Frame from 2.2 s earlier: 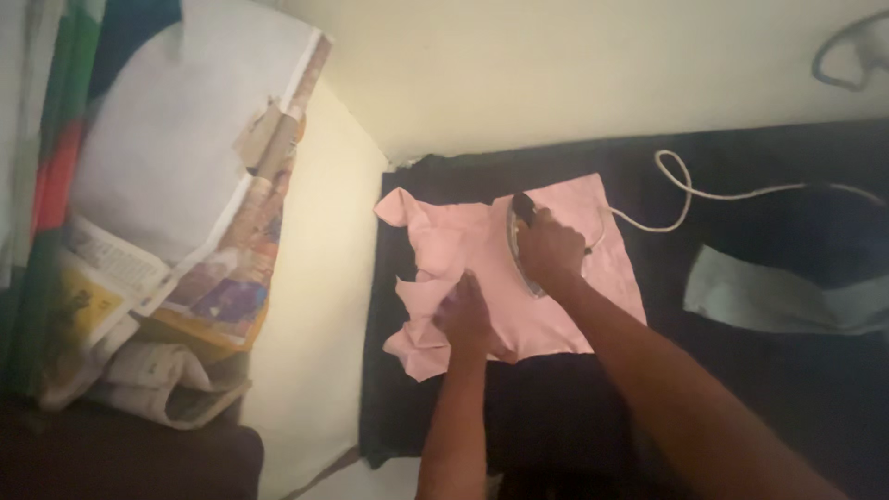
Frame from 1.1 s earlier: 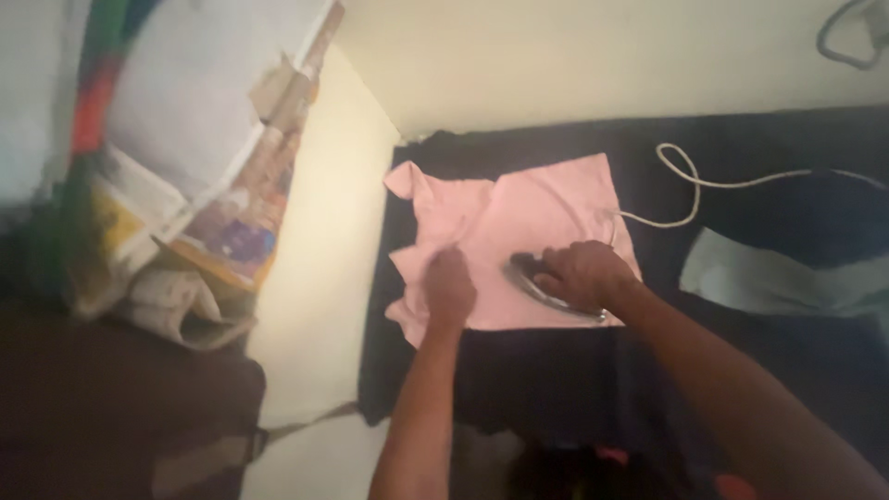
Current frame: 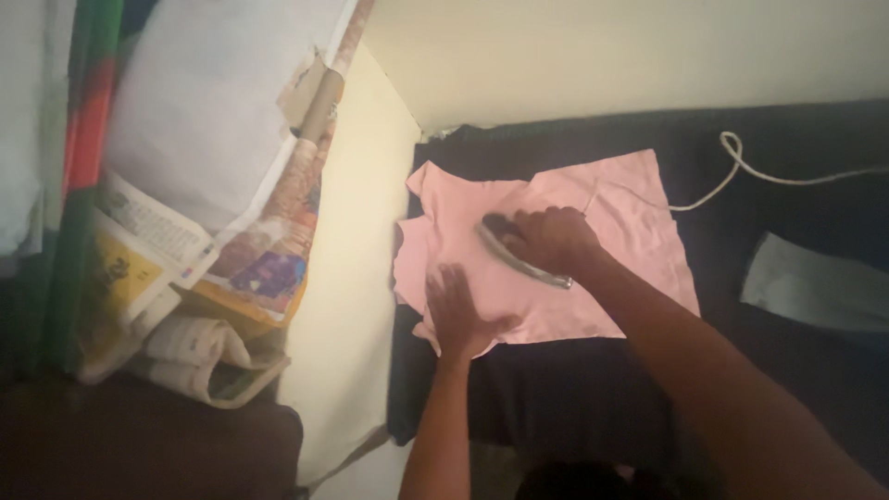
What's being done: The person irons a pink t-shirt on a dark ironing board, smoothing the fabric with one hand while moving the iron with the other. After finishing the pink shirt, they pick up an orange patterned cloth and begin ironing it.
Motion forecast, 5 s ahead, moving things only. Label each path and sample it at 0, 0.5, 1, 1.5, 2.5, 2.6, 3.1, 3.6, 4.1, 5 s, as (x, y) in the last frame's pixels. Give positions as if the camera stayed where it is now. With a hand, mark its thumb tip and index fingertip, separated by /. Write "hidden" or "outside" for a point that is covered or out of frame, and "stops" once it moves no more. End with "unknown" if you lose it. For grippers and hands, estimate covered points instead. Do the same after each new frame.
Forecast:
corded clothes iron: (531, 250) (498, 233) (510, 251) (569, 300) (540, 313) (537, 317) (501, 319) (495, 310) (552, 310) (636, 282)
left hand: (516, 319)/(452, 267) (515, 338)/(451, 265) (513, 341)/(446, 270) (500, 354)/(462, 287) (493, 357)/(485, 355) (504, 350)/(471, 324) (499, 344)/(450, 327) (488, 345)/(446, 337) (493, 334)/(469, 306) (557, 312)/(527, 275)
right hand: (511, 236)/(528, 226) (477, 222)/(492, 203) (492, 233)/(513, 231) (544, 300)/(567, 284) (508, 313)/(543, 297) (509, 319)/(540, 300) (474, 323)/(500, 305) (468, 312)/(496, 298) (527, 306)/(546, 290) (615, 255)/(649, 260)

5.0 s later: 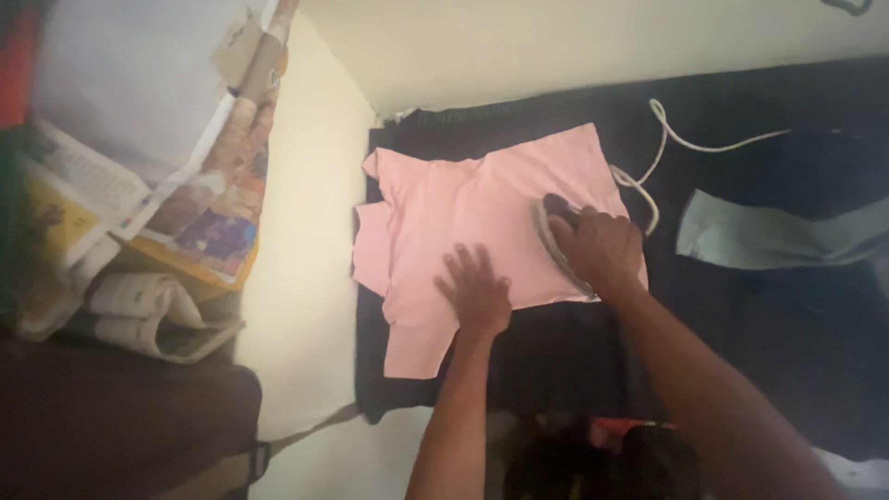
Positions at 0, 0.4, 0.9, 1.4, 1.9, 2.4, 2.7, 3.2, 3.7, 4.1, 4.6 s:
pink t-shirt: (497, 233) (492, 236) (490, 234) (488, 236) (485, 239) (488, 241) (481, 244) (492, 249) (482, 243) (485, 250) (493, 241)
corded clothes iron: (572, 247) (586, 223) (572, 202) (563, 182) (556, 179) (545, 199) (538, 203) (531, 201) (504, 207) (487, 201) (472, 197)
left hand: (505, 284)/(477, 251) (541, 282)/(502, 239) (553, 294)/(498, 241) (554, 295)/(499, 245) (548, 298)/(498, 248) (509, 259)/(488, 223) (458, 204)/(453, 172) (442, 172)/(445, 170) (422, 200)/(419, 169) (420, 193)/(403, 164) (433, 225)/(416, 199)
right hand: (552, 222)/(584, 227) (576, 204)/(599, 213) (563, 183)/(583, 193) (553, 161)/(574, 167) (544, 162)/(564, 168) (535, 180)/(560, 183) (526, 189)/(546, 187) (519, 191)/(532, 182) (490, 203)/(501, 191) (473, 194)/(489, 180) (457, 197)/(471, 183)

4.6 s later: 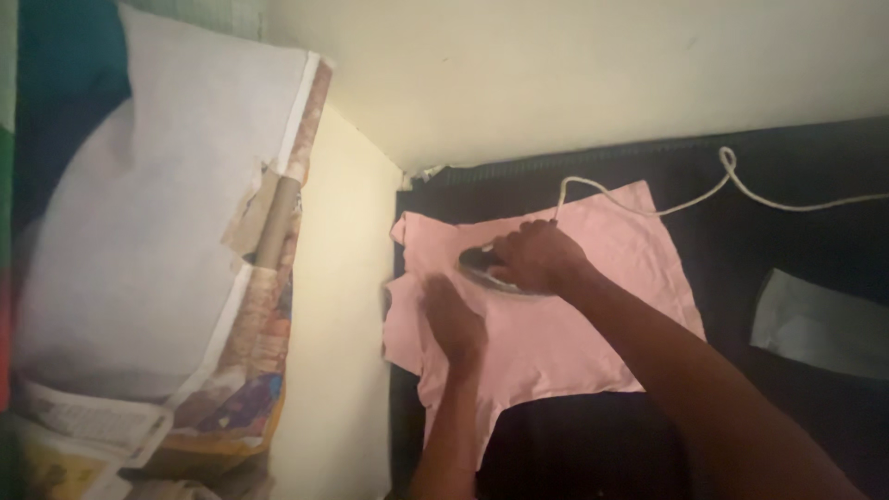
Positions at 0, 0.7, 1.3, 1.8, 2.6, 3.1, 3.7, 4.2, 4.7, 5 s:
pink t-shirt: (536, 308) (534, 306) (537, 308) (541, 309) (532, 300) (516, 300) (511, 295) (527, 307) stops
corded clothes iron: (510, 268) (484, 264) (519, 314) (528, 292) (607, 298) (614, 269) (614, 260) (629, 270) (637, 270) (644, 279)
left hand: (468, 293)/(447, 267) (453, 319)/(428, 296) (457, 339)/(428, 319) (496, 347)/(453, 319) (529, 316)/(501, 288) (535, 301)/(499, 276) (545, 303)/(515, 266) (548, 296)/(509, 255) stops
right hand: (493, 272)/(507, 251) (461, 259)/(483, 249) (501, 305)/(521, 288) (509, 277)/(535, 271) (594, 289)/(613, 286) (607, 270)/(615, 219) (607, 256)/(615, 211) (620, 259)/(633, 218) (635, 252)/(644, 206) (636, 275)/(651, 236)

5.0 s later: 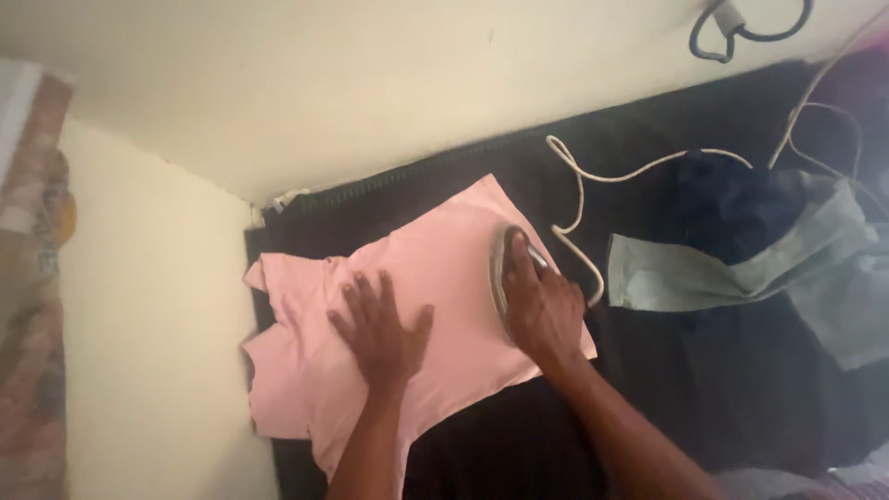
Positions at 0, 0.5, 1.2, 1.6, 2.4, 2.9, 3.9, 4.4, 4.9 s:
corded clothes iron: (520, 286) (514, 252) (537, 285) (521, 261) (532, 320) (528, 306) (563, 253) (540, 300) (545, 277)
left hand: (429, 311)/(381, 274) (428, 314)/(380, 277) (428, 311)/(380, 274) (427, 317)/(379, 280) (496, 333)/(470, 300) (493, 342)/(485, 311) (524, 361)/(525, 338) (539, 376)/(512, 331) (524, 360)/(513, 348)
right hand: (512, 283)/(521, 242) (504, 239)/(506, 199) (528, 270)/(529, 233) (508, 249)/(502, 208) (521, 302)/(516, 262) (517, 289)/(514, 249) (550, 236)/(559, 193) (535, 282)/(530, 244) (538, 258)/(537, 219)

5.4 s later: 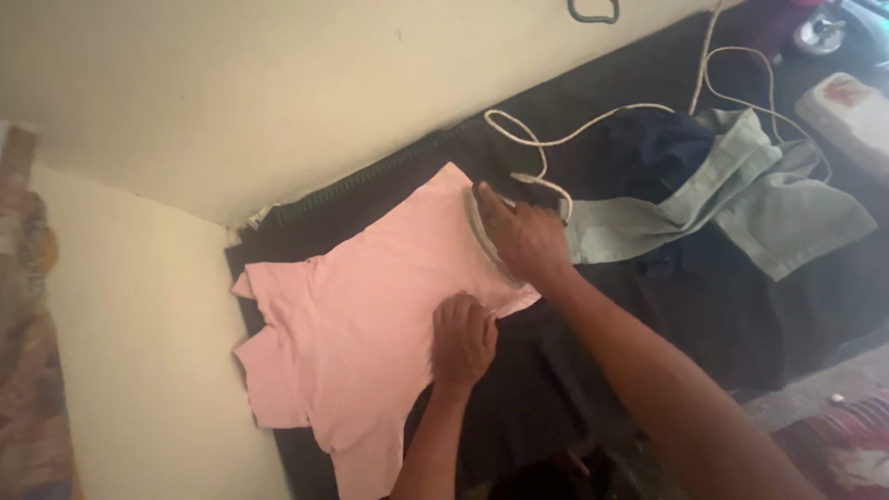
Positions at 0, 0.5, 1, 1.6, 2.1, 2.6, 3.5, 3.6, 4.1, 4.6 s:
pink t-shirt: (388, 318) (373, 315) (362, 314) (367, 334) (370, 334) (379, 303) (390, 277) (387, 281) (393, 268) (409, 281)
corded clothes iron: (500, 235) (503, 216) (502, 210) (526, 255) (527, 244) (527, 244) (522, 254) (521, 256) (527, 217) (518, 277)
left hand: (494, 315)/(483, 309) (468, 318)/(460, 303) (386, 302)/(395, 309) (481, 281)/(479, 287) (414, 330)/(409, 305) (312, 315)/(298, 301) (435, 272)/(410, 252) (481, 301)/(463, 283) (526, 288)/(530, 281) (459, 215)/(467, 191)
right hand: (491, 217)/(486, 183) (488, 205)/(474, 172) (493, 204)/(477, 163) (500, 284)/(476, 243) (499, 274)/(489, 267) (481, 299)/(474, 290) (524, 226)/(535, 212) (513, 254)/(531, 219) (526, 212)/(540, 182) (511, 273)/(525, 243)

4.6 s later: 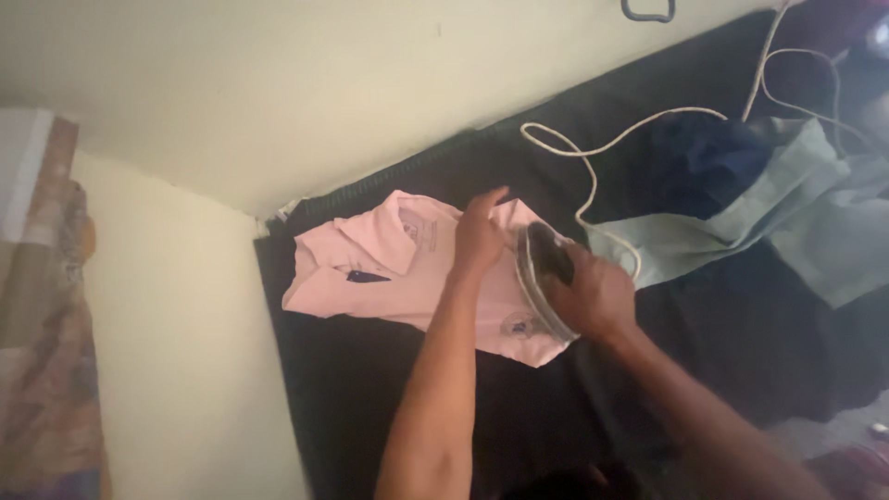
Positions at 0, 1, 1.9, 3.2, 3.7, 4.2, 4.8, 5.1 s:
pink t-shirt: (442, 278) (452, 267) (448, 249) (456, 255) (455, 256) (456, 258) (455, 264) (463, 246)
corded clothes iron: (553, 281) (552, 292) (551, 235) (561, 241) (558, 287) (550, 288) (541, 303) (547, 290)
left hand: (495, 214)/(505, 190) (567, 173)/(565, 168) (545, 340)/(543, 330) (527, 320)/(495, 282) (514, 311)/(492, 275) (499, 290)/(477, 256) (426, 301)/(415, 298) (419, 288)/(409, 297)
right hand: (547, 277)/(563, 247) (539, 285)/(561, 274) (541, 211)/(567, 211) (553, 212)/(581, 215) (548, 264)/(575, 268) (540, 276)/(562, 265) (525, 296)/(538, 279) (526, 281)/(552, 269)

